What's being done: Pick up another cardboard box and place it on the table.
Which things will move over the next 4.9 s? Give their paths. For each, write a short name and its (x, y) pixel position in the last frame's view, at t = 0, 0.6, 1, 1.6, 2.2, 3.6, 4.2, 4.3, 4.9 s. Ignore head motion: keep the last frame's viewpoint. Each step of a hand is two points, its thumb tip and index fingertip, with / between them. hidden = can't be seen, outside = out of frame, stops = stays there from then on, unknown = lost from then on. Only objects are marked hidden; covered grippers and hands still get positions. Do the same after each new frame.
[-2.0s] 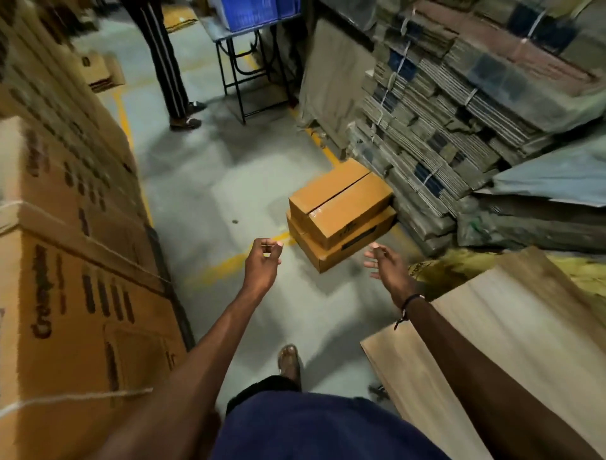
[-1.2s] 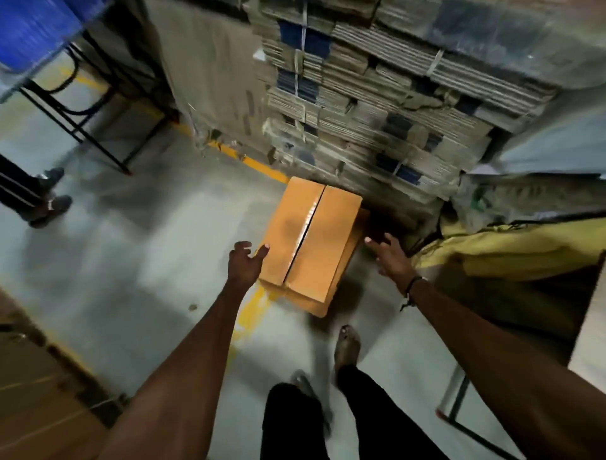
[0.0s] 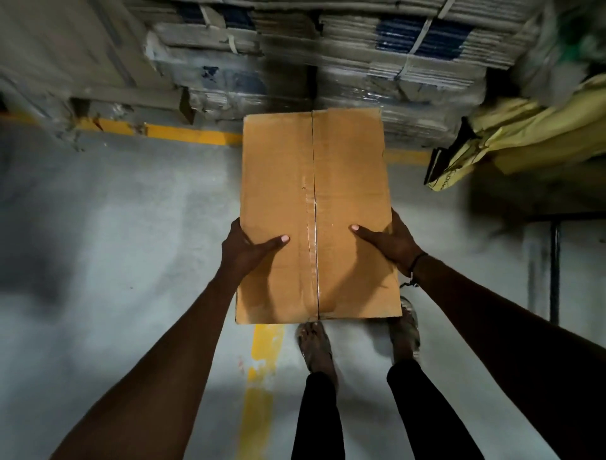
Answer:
brown cardboard box: (316, 216) (602, 182) hidden hidden hidden hidden hidden hidden hidden
left hand: (288, 235)/(245, 216) (539, 237)/(317, 120) unknown
right hand: (352, 226)/(374, 207) outside unknown

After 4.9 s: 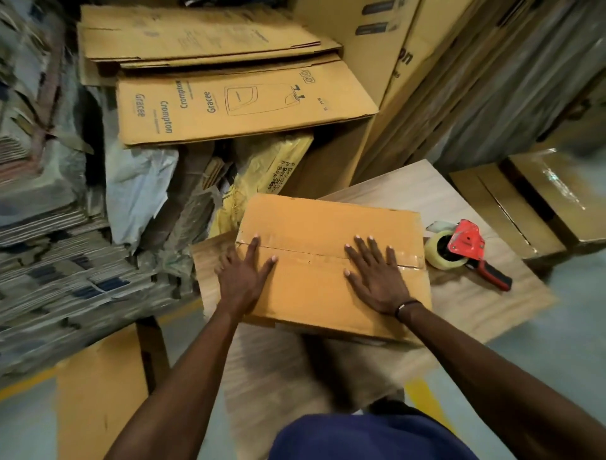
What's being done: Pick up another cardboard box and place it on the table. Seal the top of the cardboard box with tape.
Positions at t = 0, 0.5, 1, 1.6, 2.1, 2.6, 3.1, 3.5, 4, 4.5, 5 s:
brown cardboard box: (329, 266) (345, 276) (353, 278) stops
red tape dispenser with tape roll: (461, 248) (461, 248) (461, 248) (457, 245) (443, 241) (457, 195) (402, 166) (319, 206) (268, 237) (268, 239) (298, 245)
left hand: (274, 257)/(255, 235) (297, 304)/(267, 287) (378, 251)/(367, 231) (460, 231)/(459, 225) (443, 227)/(446, 223) (441, 212)/(443, 216) (396, 197)/(404, 200) (327, 226)/(334, 229) (260, 279)/(267, 270) (249, 290)/(256, 284) (223, 300)/(230, 305)
right hand: (349, 271)/(350, 246) (359, 258)/(356, 238) (434, 236)/(434, 220) (475, 267)/(484, 261) (476, 253)/(481, 251) (495, 187)/(504, 213) (452, 154)/(436, 189) (362, 193)/(368, 228) (301, 225)/(298, 265) (290, 232)/(300, 257) (317, 238)/(332, 258)

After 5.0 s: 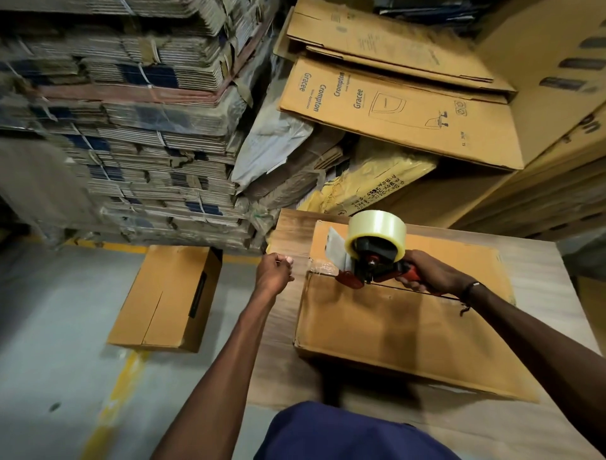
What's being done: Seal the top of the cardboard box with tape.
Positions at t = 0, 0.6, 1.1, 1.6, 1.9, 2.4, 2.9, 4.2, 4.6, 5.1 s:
red tape dispenser with tape roll: (372, 249) (369, 259) (367, 260) (365, 264) (364, 264) (358, 262) (357, 263) (427, 277) (450, 283) (498, 289)
left hand: (288, 259)/(291, 266) (305, 263)/(303, 269) (295, 262)/(294, 267) (296, 264)/(295, 269) (305, 270)/(301, 277) (308, 262)/(311, 267) (321, 276)/(311, 268) (404, 311)/(382, 282) (410, 314)/(387, 282) (465, 326)/(456, 289)
right hand: (395, 250)/(399, 276) (391, 261)/(402, 292) (391, 259)/(400, 290) (387, 263)/(400, 290) (389, 269)/(400, 292) (383, 258)/(398, 290) (384, 259)/(399, 291) (454, 273)/(466, 304) (486, 279)/(478, 298) (533, 282)/(535, 313)

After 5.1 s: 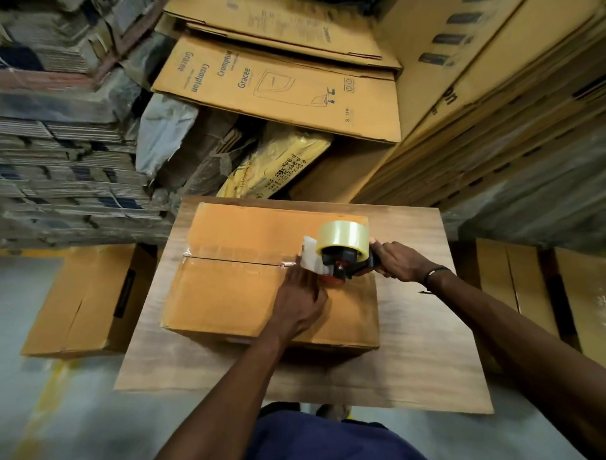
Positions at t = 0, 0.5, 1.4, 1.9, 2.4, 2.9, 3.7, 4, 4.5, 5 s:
brown cardboard box: (275, 275) (274, 273) (303, 278) (299, 274) (290, 269) (286, 270) stops
red tape dispenser with tape roll: (341, 252) (372, 257) (400, 260) (387, 258) (384, 258) (385, 257) (405, 267) (414, 275) (415, 280) (417, 286)
left hand: (323, 290)/(317, 257) (330, 291)/(316, 256) (384, 295)/(362, 258) (383, 291)/(355, 257) (382, 291)/(358, 254) (379, 291)/(359, 261) (378, 296)/(369, 256) (378, 298)/(368, 258) (379, 298)/(370, 260) (368, 284)/(363, 261)
right hand: (370, 242)/(383, 271) (404, 251)/(401, 253) (436, 243)/(452, 271) (421, 240)/(437, 267) (415, 240)/(433, 262) (416, 238)/(437, 266) (437, 270)/(449, 293) (436, 298)/(443, 306) (427, 312)/(432, 317) (432, 328)/(432, 320)

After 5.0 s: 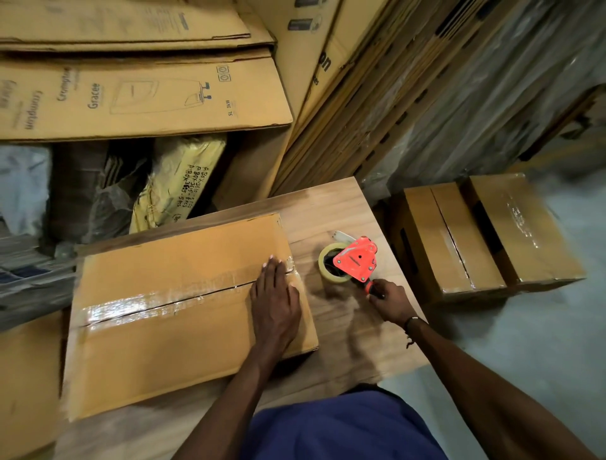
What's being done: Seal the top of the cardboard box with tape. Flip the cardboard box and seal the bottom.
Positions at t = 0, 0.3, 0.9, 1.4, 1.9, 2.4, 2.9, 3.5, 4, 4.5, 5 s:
brown cardboard box: (187, 311) (193, 309) (191, 309) (192, 311) (195, 306) (191, 311) (195, 308) (204, 314) (199, 307) (215, 290) (222, 288)
left hand: (289, 286)/(280, 263) (277, 287)/(278, 263) (279, 286)/(275, 264) (213, 320)/(195, 289) (204, 323)/(192, 290) (109, 353)/(97, 316) (183, 356)/(152, 322) (221, 356)/(170, 349) (194, 323)/(144, 301) (203, 299)/(173, 258) (305, 257)/(302, 244)
right hand: (372, 299)/(371, 292) (335, 258)/(333, 245) (284, 270)/(291, 274) (261, 290)/(262, 262) (223, 306)/(211, 284) (234, 300)/(233, 280) (225, 281)/(233, 249) (226, 261)/(228, 230) (247, 289)/(269, 256) (263, 299)/(292, 274) (365, 290)/(384, 286)

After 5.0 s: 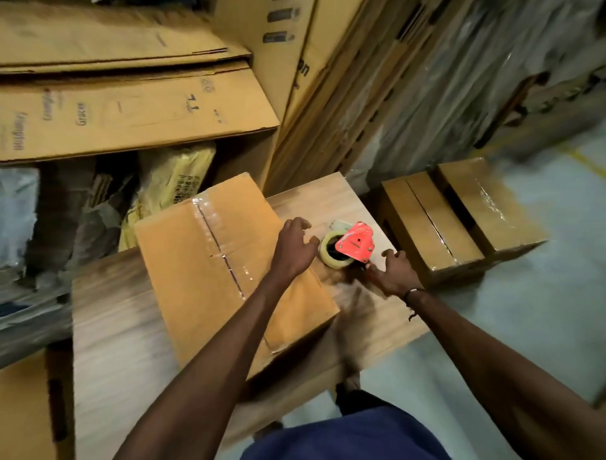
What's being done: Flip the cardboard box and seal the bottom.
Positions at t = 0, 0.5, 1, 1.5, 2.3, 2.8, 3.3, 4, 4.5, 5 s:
brown cardboard box: (232, 275) (232, 275) (232, 275) (232, 275) (232, 275) (232, 275) (232, 275) (238, 284) stops
red tape dispenser with tape roll: (350, 246) (346, 247) (340, 223) (303, 190) (232, 309) (254, 331) (269, 333) (274, 332) (269, 346) (287, 322)
left hand: (314, 240)/(310, 230) (325, 241)/(321, 235) (313, 245)/(320, 242) (295, 225)/(313, 226) (226, 364)/(231, 340) (167, 405)/(179, 413) (179, 416)/(191, 413) (189, 408)/(205, 401) (207, 380)/(202, 392) (224, 373)/(201, 393)
right hand: (369, 267)/(385, 262) (362, 269)/(370, 266) (354, 219)/(367, 239) (343, 179)/(328, 211) (265, 297)/(275, 329) (274, 316)/(306, 344) (287, 320)/(320, 341) (290, 316)/(322, 339) (289, 317)/(316, 340) (313, 296)/(327, 310)

